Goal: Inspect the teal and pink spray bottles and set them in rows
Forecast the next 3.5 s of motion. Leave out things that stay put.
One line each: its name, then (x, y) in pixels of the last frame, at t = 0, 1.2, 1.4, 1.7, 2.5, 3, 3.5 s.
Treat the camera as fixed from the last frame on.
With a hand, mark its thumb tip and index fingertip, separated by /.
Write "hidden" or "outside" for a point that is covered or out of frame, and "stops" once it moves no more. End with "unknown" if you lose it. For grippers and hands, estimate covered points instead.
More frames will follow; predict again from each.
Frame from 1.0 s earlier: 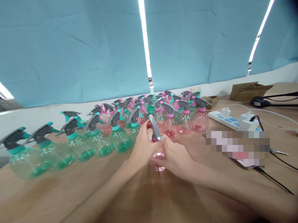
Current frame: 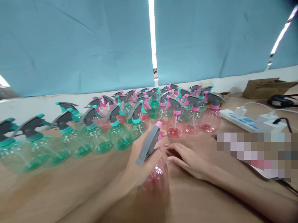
pink spray bottle with grey head: (154, 167) (160, 166) (160, 167) (160, 167) (158, 168) stops
left hand: (158, 148)/(162, 145) (164, 151)/(162, 155) (161, 153)/(159, 155) (162, 155)/(164, 154) (164, 157)/(170, 149) (164, 156)/(164, 154) (163, 157)/(164, 155)
right hand: (168, 157)/(166, 152) (171, 161)/(168, 150) stops

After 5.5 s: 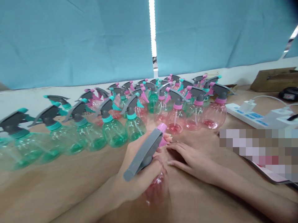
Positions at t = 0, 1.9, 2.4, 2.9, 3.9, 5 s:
left hand: (158, 159)/(164, 154) (164, 162)/(173, 144) (164, 163)/(171, 147) (163, 163)/(175, 143) unknown
right hand: (170, 162)/(166, 150) (168, 170)/(163, 149) stops

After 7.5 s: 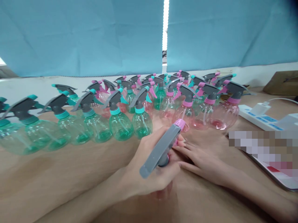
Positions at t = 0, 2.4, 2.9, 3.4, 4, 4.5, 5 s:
pink spray bottle with grey head: (162, 167) hidden (163, 169) (163, 169) (165, 166) (162, 167) (172, 127)
right hand: (175, 165)/(169, 146) (175, 166)/(170, 146) (175, 166)/(169, 147) (175, 166)/(167, 146) (178, 168)/(168, 151) (152, 196)/(152, 158) (168, 137)/(172, 123)

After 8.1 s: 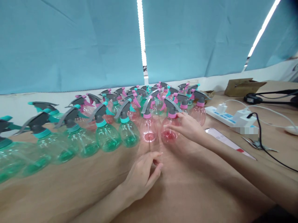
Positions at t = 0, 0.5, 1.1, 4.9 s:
pink spray bottle with grey head: (170, 125) (172, 147) (156, 184) hidden
left hand: (159, 165)/(162, 156) (156, 156)/(153, 141) (168, 167)/(162, 143) unknown
right hand: (166, 125)/(172, 120) (166, 156)/(173, 133) outside/(162, 176) (157, 178)/(152, 153)

